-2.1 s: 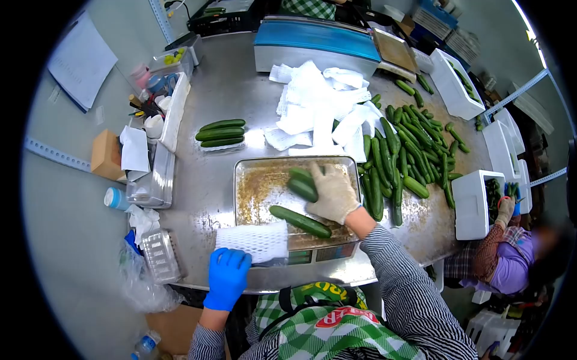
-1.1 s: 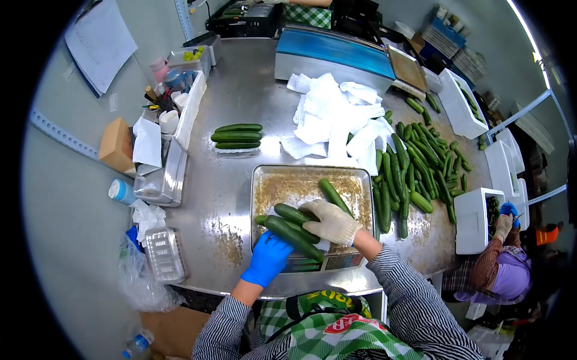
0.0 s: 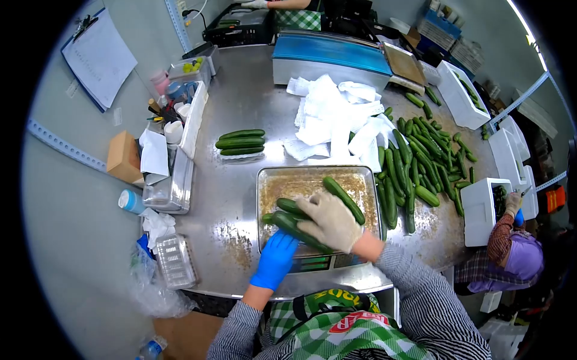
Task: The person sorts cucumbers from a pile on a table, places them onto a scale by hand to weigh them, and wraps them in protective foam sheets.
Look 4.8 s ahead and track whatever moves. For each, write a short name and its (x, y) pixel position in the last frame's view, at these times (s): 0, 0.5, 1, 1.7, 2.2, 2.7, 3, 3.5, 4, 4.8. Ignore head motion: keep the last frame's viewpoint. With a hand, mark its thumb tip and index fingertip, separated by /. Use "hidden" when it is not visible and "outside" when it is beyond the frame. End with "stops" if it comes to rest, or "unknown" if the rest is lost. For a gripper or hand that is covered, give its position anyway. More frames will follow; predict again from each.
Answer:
white foam sheet on clear tray: hidden (308, 240) (300, 240) (300, 240) (300, 240) (300, 240) (300, 240) (302, 242) (301, 244) (235, 192)
bunch of three cucumbers: (293, 222) (304, 221) (307, 221) (307, 221) (307, 221) (307, 221) (307, 221) (308, 219) (304, 220) (230, 175)
long dark cucumber: (344, 200) (344, 200) (344, 200) (346, 197) (319, 210) (269, 255) (308, 221) (309, 221) (303, 222) (228, 177)
left hand: (292, 249)/(297, 237) (293, 247)/(292, 242) (293, 241)/(275, 213) (271, 222)/(259, 201) (276, 241)/(277, 218) (240, 262)/(241, 242) (276, 229)/(278, 209) (287, 234)/(276, 203) (283, 241)/(281, 197) (220, 195)/(208, 167)
right hand: (304, 228)/(302, 205) (328, 248)/(326, 231) (341, 239)/(360, 211) (356, 220)/(367, 198) (336, 235)/(342, 212) (345, 234)/(347, 220) (358, 221)/(361, 207) (339, 223)/(345, 213) (336, 215)/(343, 204) (240, 167)/(249, 159)

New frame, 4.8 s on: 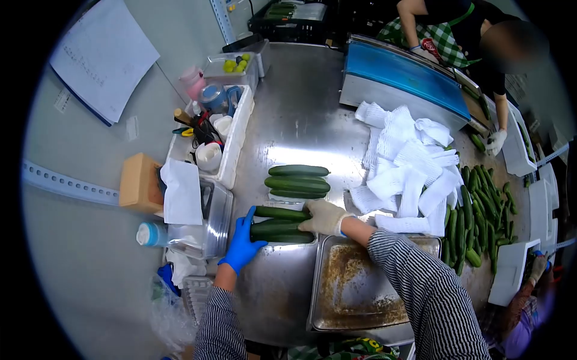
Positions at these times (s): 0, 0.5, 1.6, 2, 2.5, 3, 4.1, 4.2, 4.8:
white foam sheet on clear tray: (284, 241) (297, 240) (299, 149) (291, 147) stops
bunch of three cucumbers: (281, 225) (299, 222) (298, 138) (290, 136) stops
long dark cucumber: (279, 228) (297, 223) (299, 136) (289, 132) stops
pile of white foam sheets: (404, 166) (404, 166) (404, 166) (417, 168) (407, 157) (427, 166) (401, 160) stops
left hand: (267, 245)/(253, 209) (281, 242)/(282, 208) (288, 158)/(293, 118) (420, 194)/(419, 172) (428, 157)/(411, 144) (481, 232)/(496, 211) (408, 278)/(389, 263) (397, 279)/(375, 264) (412, 294)/(407, 281)
right hand: (300, 225)/(309, 208) (332, 198)/(337, 173) (424, 187)/(439, 165) (460, 200)/(467, 189) (465, 220)/(481, 198) (492, 221)/(489, 213) (464, 269)/(469, 259) (465, 252)/(468, 249) (474, 250)/(478, 241)

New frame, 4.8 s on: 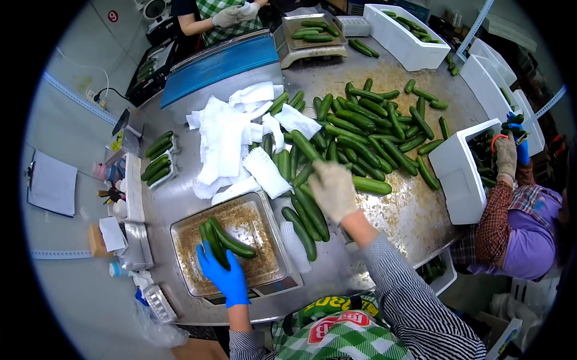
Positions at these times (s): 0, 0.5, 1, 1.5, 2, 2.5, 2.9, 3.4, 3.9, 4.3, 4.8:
straight green cucumber: (206, 241) (209, 250) (209, 250) (209, 250) (209, 250) (209, 250) (203, 243) (191, 257) stops
green cucumber: (215, 244) (218, 247) (218, 247) (218, 247) (218, 247) (218, 247) (211, 243) (197, 253) stops
thick green cucumber: (312, 214) (312, 214) (302, 216) (294, 221) (224, 249) stops
slender green cucumber: hidden (304, 262) (235, 228) (176, 287) (255, 287) (258, 272) (235, 227) (300, 189) hidden hidden hidden
white foam net sheet: (266, 172) (266, 172) (266, 172) (266, 172) (266, 172) (266, 172) (266, 172) (266, 172) (266, 172) (276, 166) (305, 194)
left hand: (230, 253)/(208, 241) (291, 266)/(280, 247) (248, 247)/(230, 231) (186, 298)/(179, 291) (269, 313)/(251, 294) (268, 305)/(262, 295) (224, 254)/(198, 243) (181, 279)/(168, 274) (167, 303)/(161, 304) (164, 307)/(164, 306) (158, 308)/(159, 307)
right hand: (311, 184)/(317, 170) (307, 244)/(301, 236) (312, 241)/(318, 228) (306, 243)/(307, 234) (250, 291)/(248, 281) (260, 291)/(263, 272) (245, 244)/(251, 221) (299, 213)/(311, 193) (269, 182)/(275, 163) (279, 179)/(285, 170) (308, 208)/(313, 198)

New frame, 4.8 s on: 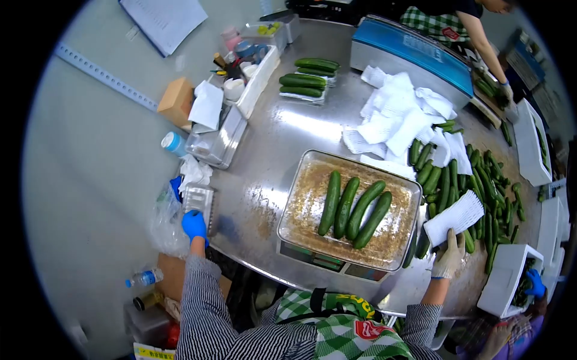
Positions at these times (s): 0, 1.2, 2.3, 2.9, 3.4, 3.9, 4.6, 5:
green cucumber: (345, 207) (345, 207) (345, 207) (330, 197) (392, 219) (364, 233) (369, 237) (369, 231)
curved green cucumber: (362, 207) (362, 207) (362, 207) (345, 189) (399, 215) (362, 212) (372, 222) (371, 212)
thick green cucumber: (374, 220) (374, 220) (385, 212) (358, 186) (410, 213) (369, 201) (378, 202) (383, 201)
white foam net sheet: (453, 218) (359, 222) (263, 246) (237, 192) (284, 201) (362, 191) (374, 212) (382, 203)
clear plastic tray: (197, 205) (358, 239) (268, 261) (241, 202) (283, 212) hidden hidden hidden
left hand: (194, 213)/(194, 212) (346, 247)/(352, 241) (246, 280)/(251, 271) (224, 221)/(222, 206) (272, 232)/(277, 220) (353, 235)/(363, 226) (352, 236)/(361, 227) (356, 233)/(363, 224)
right hand: (453, 230)/(455, 224) (377, 256)/(372, 244) (376, 226)/(399, 207) (326, 226)/(362, 187) (389, 237)/(400, 203) (377, 247)/(388, 203) (391, 220)/(399, 203) (377, 259)/(386, 241)

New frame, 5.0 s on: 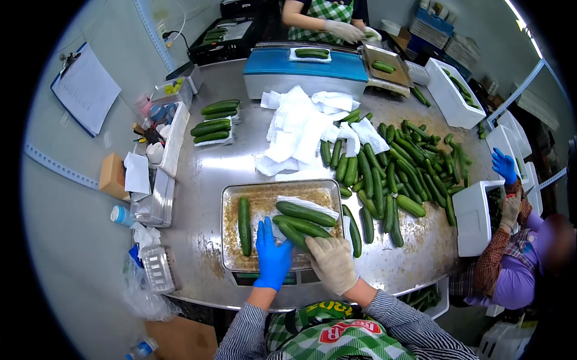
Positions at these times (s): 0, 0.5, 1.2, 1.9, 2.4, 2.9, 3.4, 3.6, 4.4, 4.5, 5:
straight green cucumber: (244, 226) (244, 226) (244, 226) (244, 226) (244, 226) (232, 221) (298, 220) (299, 207) (299, 204) (298, 204) (298, 199)
green cucumber: (296, 237) (294, 237) (304, 227) (298, 225) (294, 218) (298, 217) stops
curved green cucumber: (302, 226) (302, 226) (302, 226) (302, 226) (296, 212) (286, 209) (286, 209) hidden hidden hidden (296, 210)
thick green cucumber: (306, 213) (306, 213) (306, 213) (306, 213) (295, 196) (294, 194) (294, 194) (294, 194) (294, 194) (294, 194) (299, 188)
white foam net sheet: (307, 216) (307, 216) (307, 216) (307, 216) (297, 201) stops
left hand: (289, 243)/(291, 233) (293, 248)/(291, 245) (288, 239)/(281, 223) (286, 238)/(267, 215) (291, 232)/(264, 207) (232, 238)/(227, 229) (279, 233)/(279, 218) (270, 225)/(274, 201) (280, 201)/(277, 198) (270, 202)/(268, 198) (272, 202)/(269, 194)
right hand: (313, 258)/(311, 239) (318, 250)/(322, 236) (326, 228)/(330, 219) (328, 229)/(342, 208) (312, 216)/(324, 191) (302, 212)/(307, 188) (323, 211)/(318, 200) (322, 209)/(322, 192) (326, 208)/(324, 191) (327, 208)/(326, 191) (321, 208)/(321, 188)

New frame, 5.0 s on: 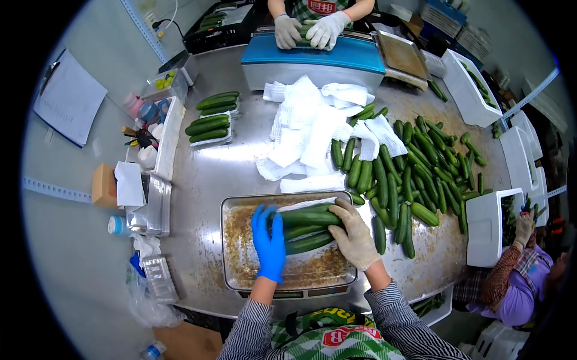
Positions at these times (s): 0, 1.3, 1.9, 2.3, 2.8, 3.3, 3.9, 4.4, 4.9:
straight green cucumber: (307, 219) (207, 152) stops
green cucumber: (308, 243) (211, 174) (207, 167) stops
curved green cucumber: (305, 231) (211, 163) stops
thick green cucumber: (308, 209) (201, 146) hidden hidden hidden hidden hidden hidden hidden
white foam net sheet: (307, 219) (215, 169) stops
white foam net sheet: hidden hidden hidden (336, 137) (355, 217) (389, 208) (390, 210) (315, 253) (319, 262)
pair of short cucumbers: hidden hidden hidden hidden hidden (416, 196) (396, 177) (289, 219) (297, 229)
dark green cucumber: hidden hidden hidden hidden hidden hidden hidden (453, 155) (309, 228)
left hand: (277, 222)/(273, 211) (183, 156)/(186, 152) (186, 154)/(183, 149) (262, 147)/(263, 136) (352, 206)/(349, 199) (388, 174)/(391, 181) (387, 177)/(392, 183) (314, 231)/(294, 236) (320, 246)/(292, 243)
right hand: (333, 230)/(334, 208) (225, 144)/(236, 139) (272, 138)/(287, 115) (340, 142)/(352, 130) (435, 177)/(441, 172) (422, 177)/(419, 175) (422, 181)/(421, 175) (467, 163)/(464, 163) (381, 208)/(384, 206)

